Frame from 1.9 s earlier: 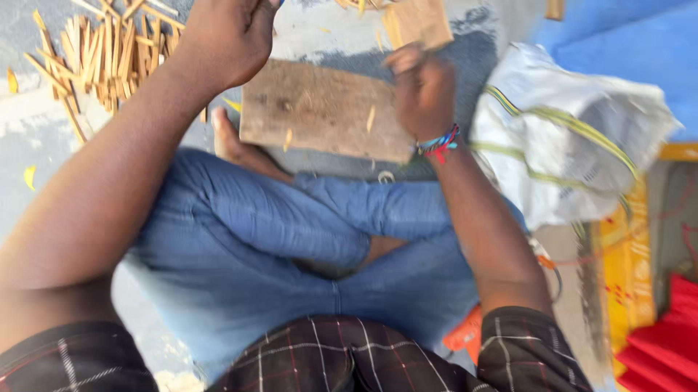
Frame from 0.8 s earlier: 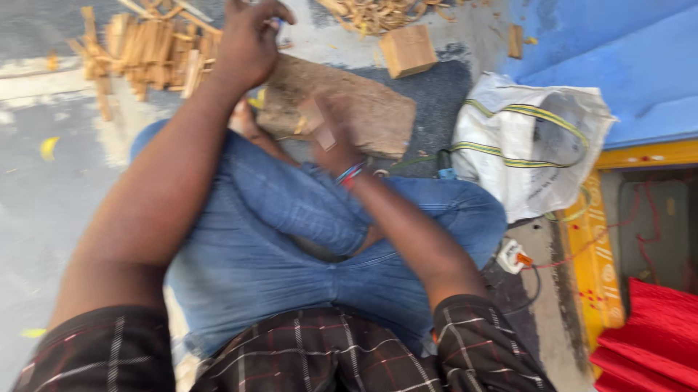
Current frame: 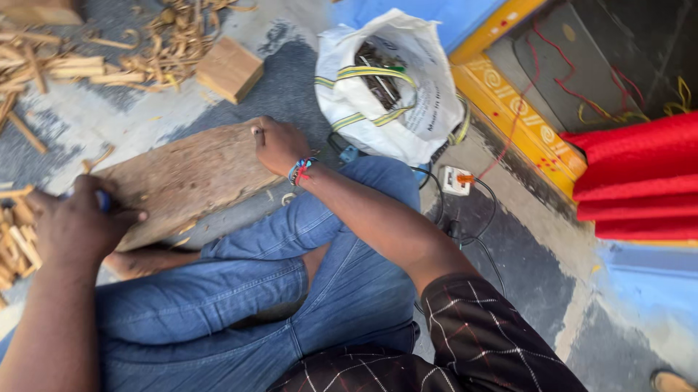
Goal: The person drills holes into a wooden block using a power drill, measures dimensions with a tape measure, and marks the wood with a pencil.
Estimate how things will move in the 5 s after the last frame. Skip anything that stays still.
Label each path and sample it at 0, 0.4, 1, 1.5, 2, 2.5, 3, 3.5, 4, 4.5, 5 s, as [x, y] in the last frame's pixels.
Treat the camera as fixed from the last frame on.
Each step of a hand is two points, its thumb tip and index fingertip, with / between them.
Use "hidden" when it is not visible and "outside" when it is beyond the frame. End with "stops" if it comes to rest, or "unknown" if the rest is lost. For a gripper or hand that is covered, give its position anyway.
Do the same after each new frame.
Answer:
weathered wooden plank: [183, 181] [189, 196] [174, 191] stops
white and blue tape measure: [101, 200] [110, 206] [179, 212] [75, 234] [97, 243] [91, 252] [97, 256] [87, 261] stops
pencil: [260, 136] [246, 136] [223, 187] [306, 115] [295, 141] [286, 142] [281, 140] [281, 136] [275, 141] stops
left hand: [143, 219]/[104, 199] [141, 203]/[129, 197] [186, 227]/[167, 174] [74, 254]/[70, 226] [93, 252]/[98, 219] [102, 262]/[100, 222] [95, 246]/[103, 223] [90, 242]/[100, 224] [104, 232]/[96, 224] [91, 241]/[100, 225] [102, 238]/[104, 224]
right hand: [257, 132]/[259, 127] [237, 141]/[233, 132] [204, 205]/[201, 195] [288, 128]/[288, 129] [282, 152]/[286, 152] [275, 151]/[279, 152] [269, 151]/[274, 150] [265, 139]/[273, 138] [266, 149]/[269, 144] stops

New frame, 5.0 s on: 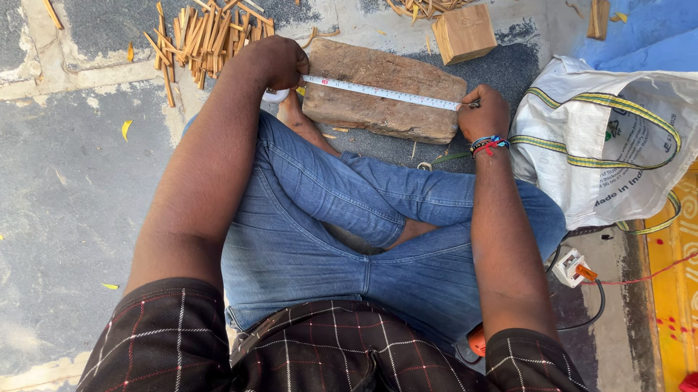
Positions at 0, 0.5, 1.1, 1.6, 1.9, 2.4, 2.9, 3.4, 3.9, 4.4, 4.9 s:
white and blue tape measure: [276, 94] [277, 92] [276, 89] [271, 89] [267, 89] [266, 89] [264, 87] [261, 81] [266, 87] [274, 87] [279, 85]
pencil: [472, 105] [480, 94] [426, 106] [430, 106] [432, 105] [432, 105] [450, 94] [472, 92] stops
left hand: [296, 88]/[303, 78] [296, 84]/[305, 78] [294, 81]/[306, 73] [289, 80]/[302, 72] [287, 81]/[298, 73] [288, 81]/[298, 73] [286, 78]/[297, 71] [282, 73]/[295, 64] [289, 77]/[297, 67] [293, 77]/[299, 65] [296, 70]/[299, 59]
right hand: [460, 105]/[466, 104] [466, 73]/[468, 75] [413, 103]/[412, 97] [420, 105]/[416, 100] [421, 103]/[419, 99] [420, 104]/[419, 99] [435, 83]/[428, 82] [456, 97]/[464, 95] [455, 91]/[463, 89] [459, 93]/[466, 90] [462, 93]/[466, 91]

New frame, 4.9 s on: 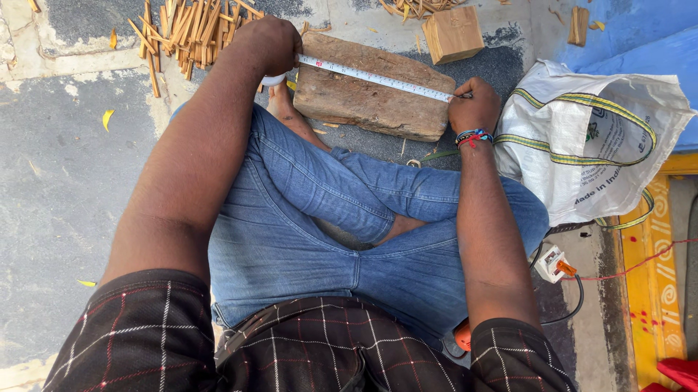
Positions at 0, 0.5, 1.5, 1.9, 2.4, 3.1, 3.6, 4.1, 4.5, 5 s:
white and blue tape measure: [274, 78] [270, 66] [267, 81] [272, 81] [273, 79] [256, 65] [262, 71] [282, 54] [273, 60] [272, 59]
pencil: [466, 96] [472, 91] [465, 94] [465, 96] [466, 95] [460, 84] [469, 87] [474, 85] [429, 94] [419, 94]
left hand: [292, 64]/[295, 53] [289, 57]/[296, 44] [288, 72]/[291, 61] [290, 73]/[293, 62] [294, 72]/[295, 63] [282, 57]/[282, 46] [287, 53]/[282, 42] [306, 42]/[305, 32] [298, 49]/[297, 41] [296, 53]/[298, 44]
right hand: [454, 97]/[458, 95] [459, 92]/[465, 90] [457, 94]/[459, 92] [456, 97]/[459, 95] [456, 97]/[460, 95] [448, 86]/[458, 84] [462, 68]/[462, 67] [472, 67]/[460, 69] [413, 87]/[416, 82] [407, 88]/[410, 84]

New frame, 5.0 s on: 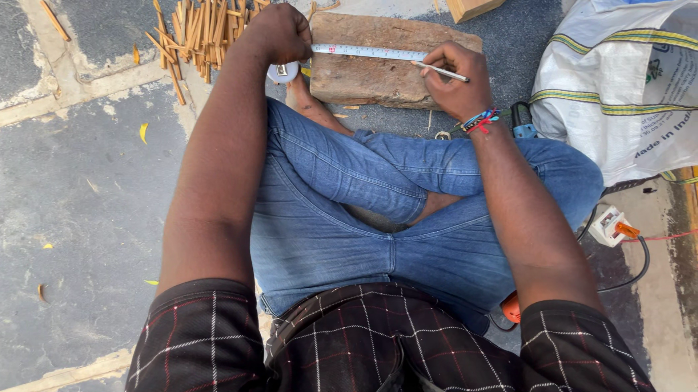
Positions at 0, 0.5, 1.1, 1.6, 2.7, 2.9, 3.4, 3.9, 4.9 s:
white and blue tape measure: [282, 71] [282, 71] [281, 72] [279, 73] [272, 70] [270, 73] [279, 83] [296, 79] [295, 82]
pencil: [441, 71] [437, 73] [437, 70] [436, 68] [485, 57] [480, 55] [489, 52] [498, 73] [491, 72]
left hand: [305, 59]/[305, 49] [306, 59]/[304, 51] [305, 59]/[303, 51] [301, 61]/[300, 53] [296, 52]/[287, 45] [292, 57]/[293, 47] [293, 64]/[298, 52] [307, 68]/[314, 55] [311, 74]/[318, 60]
right hand: [426, 68]/[428, 63] [424, 70]/[425, 65] [423, 67]/[425, 63] [421, 66]/[424, 62] [471, 58]/[484, 51] [467, 56]/[479, 49] [490, 55]/[491, 45] [494, 77]/[498, 71] [477, 73]/[493, 62]

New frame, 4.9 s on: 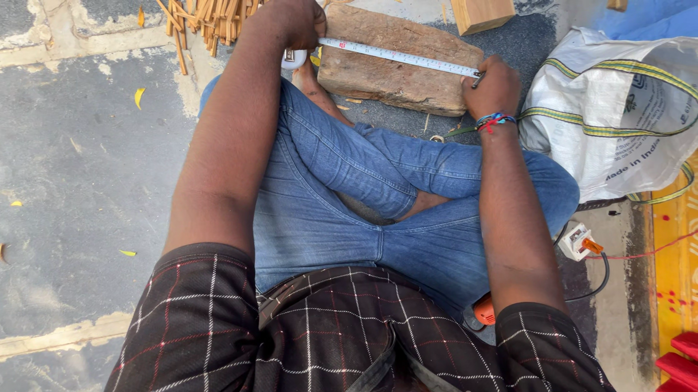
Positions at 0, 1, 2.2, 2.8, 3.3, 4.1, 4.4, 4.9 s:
white and blue tape measure: [292, 57] [288, 56] [341, 63] [342, 67] [340, 68] [339, 69] [330, 75] [354, 82]
pencil: [478, 79] [484, 61] [399, 75] [402, 74] [401, 75] [402, 73] [404, 71] [448, 76]
left hand: [309, 51]/[318, 38] [307, 48]/[314, 43] [371, 35]/[358, 26] [370, 44]/[357, 32] [369, 57]/[359, 30] [367, 57]/[357, 37] [365, 52]/[352, 40] [399, 62]/[391, 58]
right hand: [465, 78]/[481, 71] [473, 41]/[488, 30] [375, 70]/[376, 68] [376, 73]/[377, 70] [378, 72]/[379, 73] [379, 70]/[381, 71] [377, 63]/[376, 64] [428, 65]/[421, 63]

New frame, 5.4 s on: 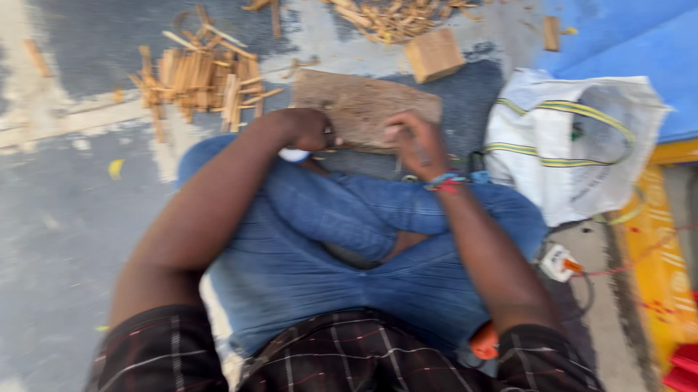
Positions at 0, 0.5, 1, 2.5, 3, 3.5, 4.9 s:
white and blue tape measure: [293, 154] [310, 159] [269, 126] [257, 114] [262, 108] [245, 105] [289, 112]
pencil: [418, 147] [378, 149] [495, 123] [459, 128] [453, 129] [442, 122] [460, 138]
left hand: [340, 144]/[329, 139] [343, 148]/[353, 111] [312, 114]/[304, 104] [285, 104]/[288, 98] unknown
right hand: [393, 123]/[386, 123] [345, 145]/[346, 131] [463, 111]/[463, 116] [452, 119]/[457, 124] [447, 125]/[452, 129] [444, 116]/[448, 118] [462, 132]/[465, 135]

